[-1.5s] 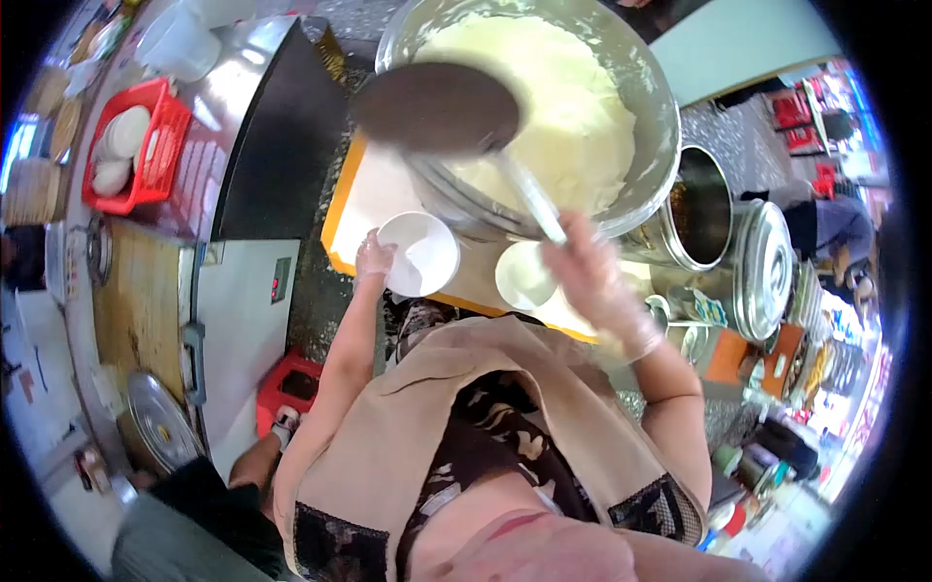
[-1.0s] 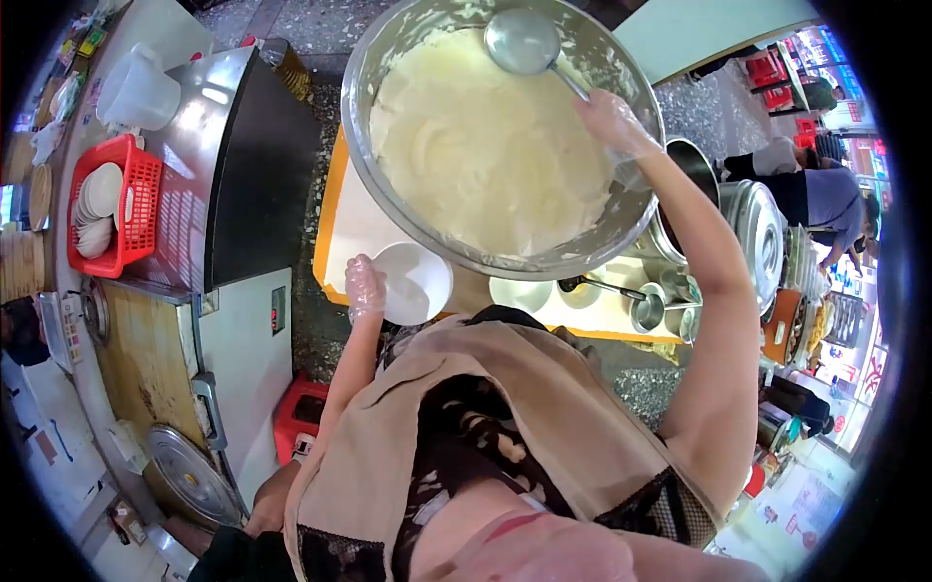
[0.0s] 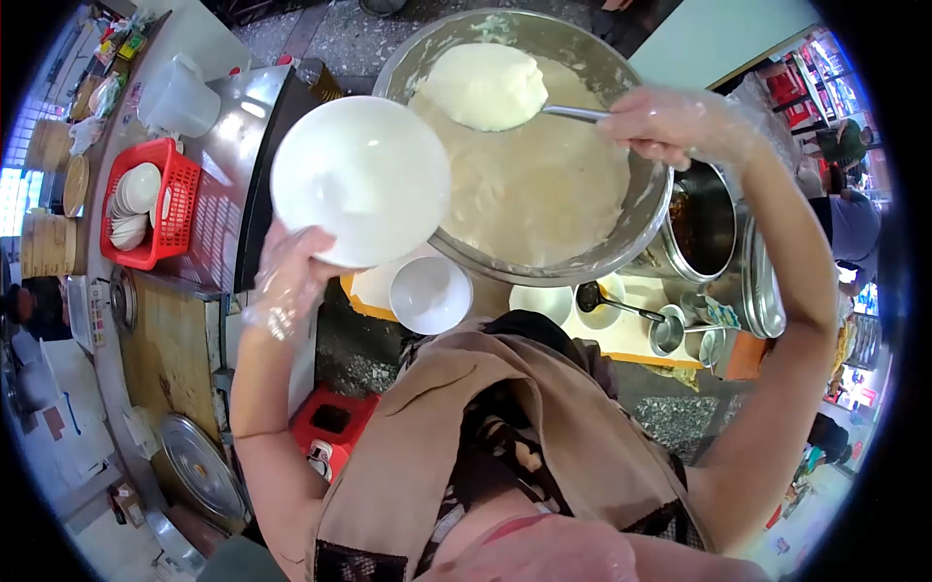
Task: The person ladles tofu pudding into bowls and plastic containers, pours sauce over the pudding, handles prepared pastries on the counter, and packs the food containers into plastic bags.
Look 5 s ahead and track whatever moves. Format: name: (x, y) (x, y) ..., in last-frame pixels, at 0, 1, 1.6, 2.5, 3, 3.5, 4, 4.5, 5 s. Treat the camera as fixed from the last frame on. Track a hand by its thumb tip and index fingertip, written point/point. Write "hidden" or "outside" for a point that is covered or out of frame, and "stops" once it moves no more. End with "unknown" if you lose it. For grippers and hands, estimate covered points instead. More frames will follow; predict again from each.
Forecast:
flat metal ladle: (517, 99) (588, 80) (565, 45) (599, 82) (530, 67) (497, 59) (705, 241) (639, 336) (670, 337)
white bowl: (360, 182) (463, 124) (479, 130) (423, 112) (380, 138) (419, 153) (514, 195) (576, 271) (588, 351)
black sauce ladle: (610, 303) (610, 303) (610, 303) (610, 303) (610, 303) (610, 303) (610, 303) (610, 303) (631, 305)
left hand: (328, 234)/(317, 193) (431, 163)/(430, 129) (449, 168)/(462, 141) (392, 169)/(395, 126) (348, 200)/(353, 161) (386, 207)/(402, 162) (465, 238)/(489, 202) (550, 351)/(537, 297) (585, 406)/(570, 370)
right hand: (608, 128)/(637, 148) (608, 132)/(619, 144) (591, 102)/(610, 127) (621, 138)/(633, 150) (544, 114)/(560, 125) (592, 97)/(624, 125) (706, 317)/(716, 314) (599, 330)/(599, 330) (670, 329)/(672, 321)

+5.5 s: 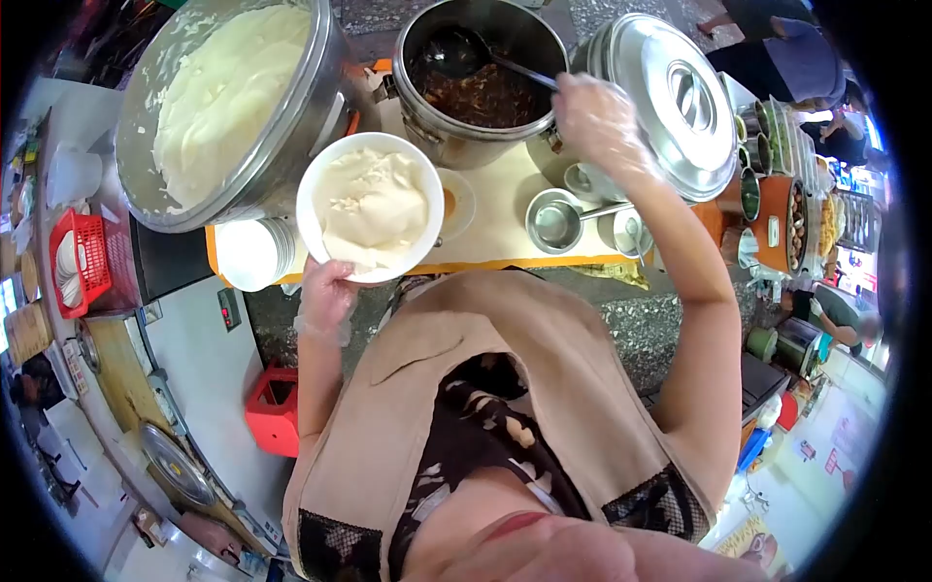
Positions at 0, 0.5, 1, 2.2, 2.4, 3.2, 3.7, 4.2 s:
white bowl: (370, 207) (400, 170) (447, 124) (450, 121) (450, 120) (428, 111) (512, 156) (713, 268)
black sauce ladle: (484, 57) (489, 79) (523, 33) (515, 56) (505, 42) (537, 143) (515, 225) (659, 294)
left hand: (343, 266)/(340, 221) (361, 226)/(359, 185) (408, 171)/(415, 133) (414, 163)/(417, 128) (409, 164)/(417, 128) (385, 155)/(397, 118) (461, 207)/(464, 158) (693, 285)/(693, 266)
right hand: (565, 97)/(570, 98) (539, 86)/(544, 87) (647, 66)/(651, 72) (553, 75)/(555, 77) (579, 75)/(583, 76) (621, 236)/(625, 224) (502, 231)/(506, 231) (657, 343)/(663, 332)

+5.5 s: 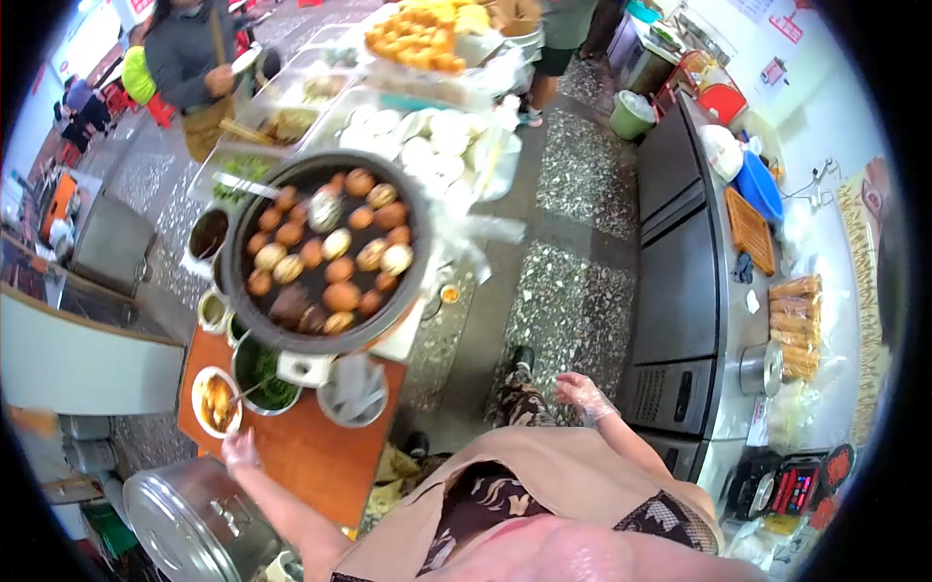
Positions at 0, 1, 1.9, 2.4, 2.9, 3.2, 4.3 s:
left hand: (229, 432)/(233, 425) (660, 56)/(669, 53) outside outside outside outside outside
right hand: (559, 384)/(556, 379) (694, 96)/(691, 98) outside outside outside outside outside

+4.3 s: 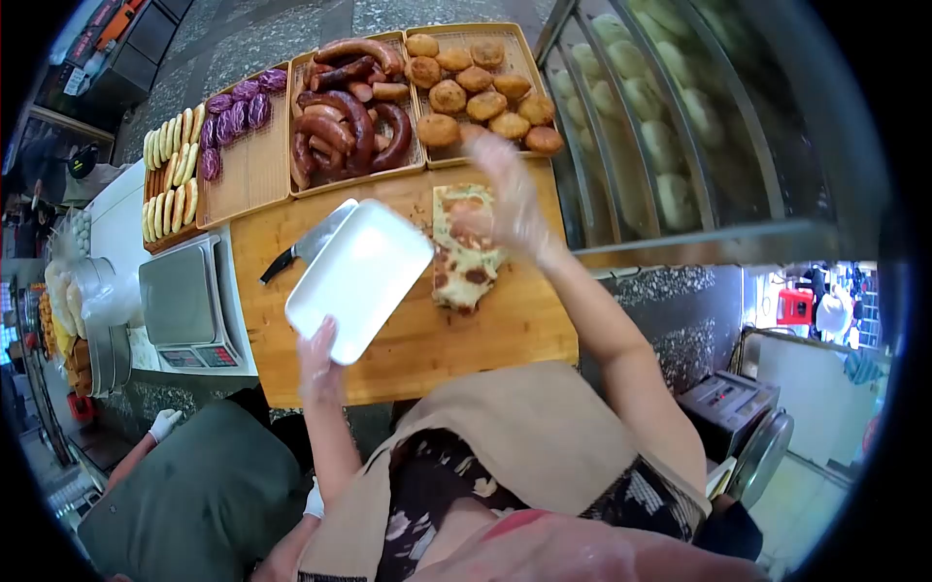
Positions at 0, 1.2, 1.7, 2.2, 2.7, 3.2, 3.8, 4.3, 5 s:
white rectangular tray: (360, 279) (292, 386) (231, 408) (143, 386) (86, 246) (115, 218) (117, 216) (113, 216) (74, 251)
round golden fried pastry: hidden (290, 358) (205, 403) (137, 366) (87, 238) (118, 211) (119, 212) (114, 211) (73, 249)
left hand: (334, 318)/(328, 305) (276, 430)/(275, 417) (216, 440)/(217, 428) (121, 422)/(131, 408) (102, 418)/(108, 410) (106, 418)/(112, 418) (103, 409)/(109, 408) (101, 405)/(106, 404) (98, 399)/(103, 398)
right hand: (460, 202)/(474, 148) (286, 359)/(271, 346) (210, 427)/(179, 397) (139, 363)/(147, 369) (94, 239)/(95, 240) (121, 213)/(124, 215) (123, 212)/(125, 217) (119, 212)/(122, 219) (71, 233)/(78, 231)

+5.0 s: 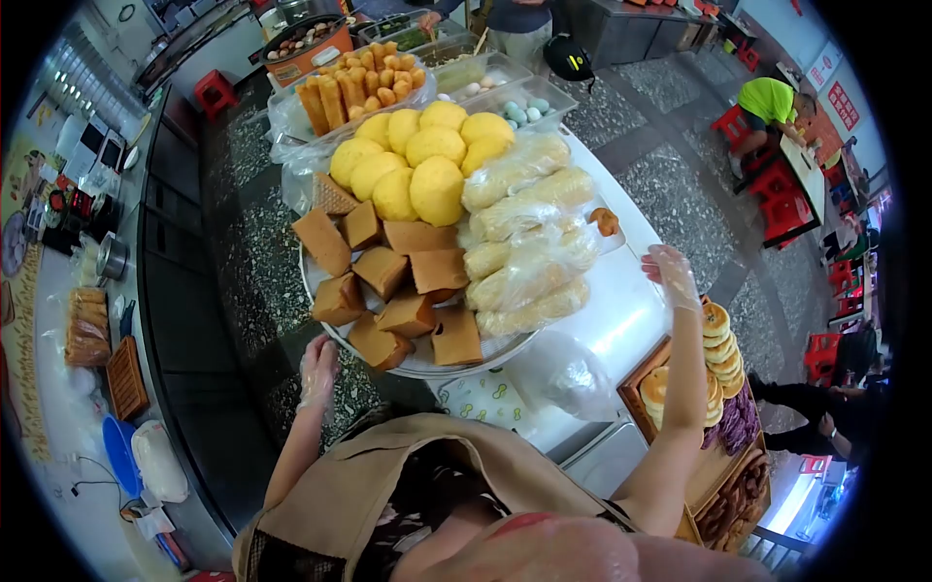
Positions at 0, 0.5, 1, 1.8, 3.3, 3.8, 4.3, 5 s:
left hand: (330, 345)/(330, 339) (311, 301)/(289, 260) (312, 300)/(308, 261) (309, 315)/(306, 279) (161, 175)/(151, 172) (158, 126)/(151, 125) (141, 117)/(134, 125) (128, 147)/(128, 150)
right hand: (655, 247)/(649, 251) (525, 351)/(526, 343) (226, 261)/(164, 215) (475, 387)/(500, 372) (192, 78)/(193, 83) (183, 80)/(184, 83) (157, 91)/(157, 91) (140, 122)/(139, 123)

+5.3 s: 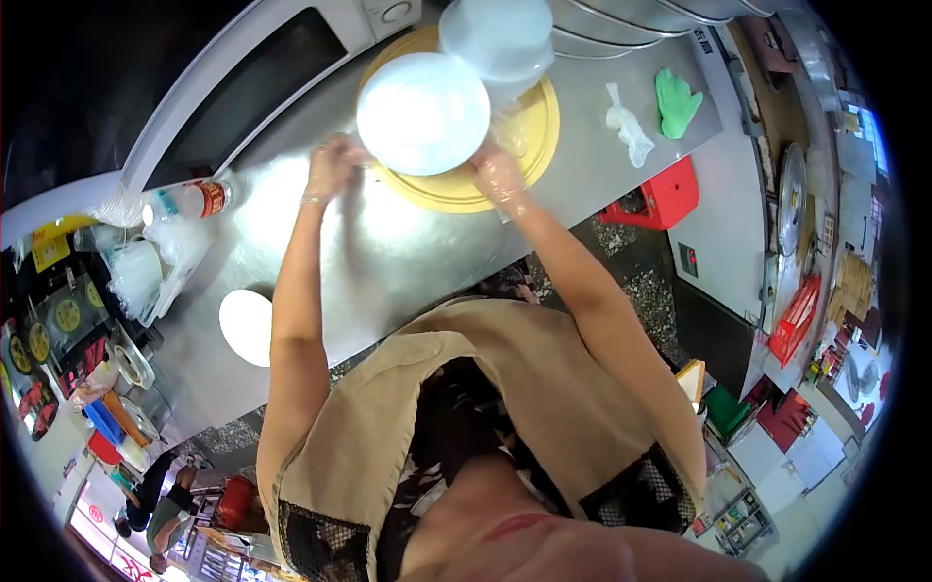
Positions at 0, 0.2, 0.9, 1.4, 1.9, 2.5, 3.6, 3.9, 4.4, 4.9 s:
flat metal ladle: hidden hidden hidden hidden hidden hidden (623, 445) (632, 524) (686, 475) (682, 470)
bagged stack of plastic lids: (422, 113) (412, 124) (460, 113) (460, 113) (460, 113) (460, 113) hidden hidden hidden hidden
clear plastic container: (497, 32) (497, 32) (497, 32) (523, 64) (531, 33) outside (691, 426) (718, 433) (732, 444) (730, 448)
left hand: (357, 149)/(348, 150) (308, 141)/(296, 125) (609, 54)/outside (578, 92)/(560, 14) (638, 65)/outside (659, 44)/outside (706, 441)/(700, 429) (729, 442)/(722, 436) (745, 454)/(735, 446) (744, 458)/(736, 449)
right hand: (475, 157)/(464, 144) (504, 168)/(499, 163) (534, 105)/(533, 103) (542, 155)/(545, 156) (630, 103)/(626, 116) (653, 143)/(644, 150) (609, 463)/(608, 461) (633, 518)/(629, 520) (678, 496)/(673, 499) (678, 494)/(671, 495)

